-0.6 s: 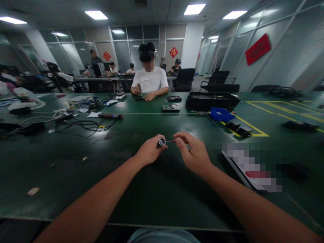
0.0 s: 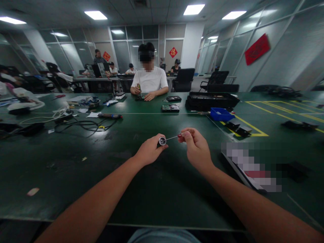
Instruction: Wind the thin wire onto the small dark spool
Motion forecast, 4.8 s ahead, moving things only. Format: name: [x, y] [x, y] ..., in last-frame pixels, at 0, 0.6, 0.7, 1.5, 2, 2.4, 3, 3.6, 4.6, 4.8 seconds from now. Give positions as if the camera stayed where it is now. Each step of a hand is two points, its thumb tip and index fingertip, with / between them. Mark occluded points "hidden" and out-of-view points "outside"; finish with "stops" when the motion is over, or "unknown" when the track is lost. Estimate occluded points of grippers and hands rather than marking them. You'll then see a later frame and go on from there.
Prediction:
small red-handled screwdriver: [179, 136] [176, 140] [175, 139] [179, 136] [175, 139] [174, 139] [173, 142] [170, 145] [171, 140] [171, 141]
left hand: [167, 146]/[165, 143] [166, 146]/[165, 142] [166, 146]/[165, 142] [166, 146]/[164, 143] [166, 147]/[164, 144] [165, 146]/[164, 142] [168, 147]/[162, 147] stops
right hand: [186, 131]/[181, 132] [175, 139]/[178, 141] [176, 139]/[176, 137] [187, 129]/[183, 131] [177, 136]/[177, 137] [176, 137]/[176, 136] [176, 140]/[175, 139] [173, 145]/[169, 143] [176, 138]/[173, 136] [175, 140]/[172, 137]

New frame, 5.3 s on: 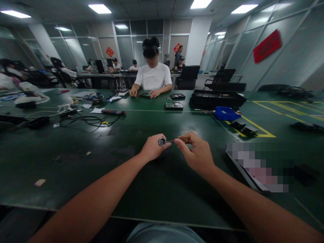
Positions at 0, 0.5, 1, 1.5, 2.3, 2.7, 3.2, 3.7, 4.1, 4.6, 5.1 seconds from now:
small red-handled screwdriver: [176, 141] [175, 140] [179, 136] [175, 142] [182, 138] [179, 137] [176, 138] [175, 138] [175, 138] [173, 139] [169, 144]
right hand: [177, 140]/[178, 140] [179, 139]/[176, 137] [188, 129]/[183, 132] [175, 140]/[177, 142] [189, 128]/[185, 133] [185, 133]/[181, 133] [180, 136]/[177, 136] [179, 134]/[177, 135] [178, 133]/[177, 135] [175, 136]/[174, 136] [169, 148]/[166, 142]

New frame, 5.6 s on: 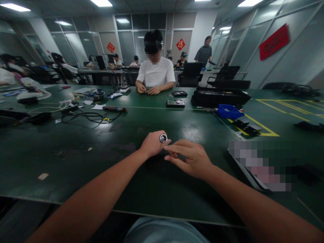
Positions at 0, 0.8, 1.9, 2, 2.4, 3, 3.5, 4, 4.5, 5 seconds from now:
small red-handled screwdriver: [171, 152] [167, 156] [176, 139] [175, 141] [178, 137] [179, 139] [179, 138] [180, 134] [178, 138] [179, 139]
right hand: [168, 158]/[164, 149] [167, 164]/[159, 157] [178, 141]/[175, 137] [178, 142]/[174, 140] [182, 135]/[181, 133] [182, 135]/[178, 135] [183, 134]/[181, 132] [190, 126]/[186, 128] [178, 137]/[180, 136] [182, 138]/[179, 137]

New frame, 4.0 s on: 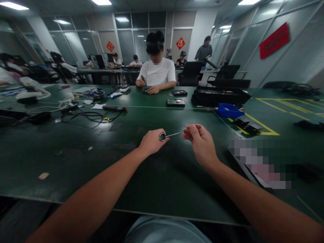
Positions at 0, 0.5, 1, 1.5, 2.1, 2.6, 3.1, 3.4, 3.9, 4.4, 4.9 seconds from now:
left hand: [169, 138]/[164, 139] [171, 138]/[166, 139] [172, 139]/[167, 140] [170, 137]/[166, 138] [171, 138]/[166, 138] [177, 145]/[171, 143] [176, 141]/[169, 140] stops
right hand: [190, 125]/[187, 127] [179, 136]/[181, 135] [183, 137]/[179, 136] [193, 124]/[189, 127] [187, 130]/[184, 130] [184, 134]/[182, 133] [184, 134]/[183, 132] [184, 133]/[183, 134] [194, 125]/[189, 127] [191, 127]/[187, 128] [185, 134]/[183, 133]

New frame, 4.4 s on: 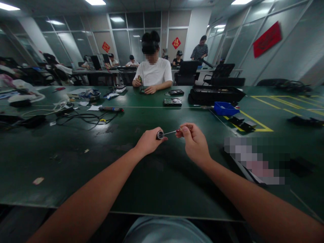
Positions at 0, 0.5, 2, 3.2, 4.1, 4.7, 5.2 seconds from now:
right hand: [183, 127]/[180, 127] [178, 133]/[177, 133] [174, 133]/[178, 137] [184, 124]/[180, 128] [175, 131]/[177, 135] [184, 124]/[181, 127] [185, 124]/[182, 128]

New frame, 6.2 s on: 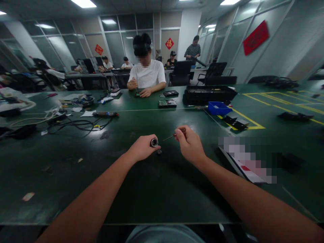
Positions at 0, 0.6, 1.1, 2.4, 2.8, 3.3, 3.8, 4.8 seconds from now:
black cylinder with silver rim: [154, 142] [155, 150] [157, 143] [159, 145] [159, 145] [160, 148] [160, 150] [155, 140]
small red-handled screwdriver: [175, 135] [173, 138] [173, 138] [168, 138] [168, 141] [169, 148] [169, 150] [173, 135]
small dark round insert: [159, 152] hidden hidden hidden hidden hidden hidden [154, 140]
left hand: [160, 147]/[157, 145] [160, 156]/[159, 152] [167, 145]/[164, 143] [164, 147]/[164, 144] [162, 148]/[162, 147] [164, 152]/[162, 150] [165, 154]/[162, 152] [162, 143]/[159, 141]
right hand: [177, 130]/[175, 132] [175, 132]/[174, 136] [163, 141]/[163, 143] [160, 141]/[161, 138] [161, 145]/[161, 142] [165, 149]/[161, 150] [164, 152]/[161, 152] [171, 138]/[164, 134]

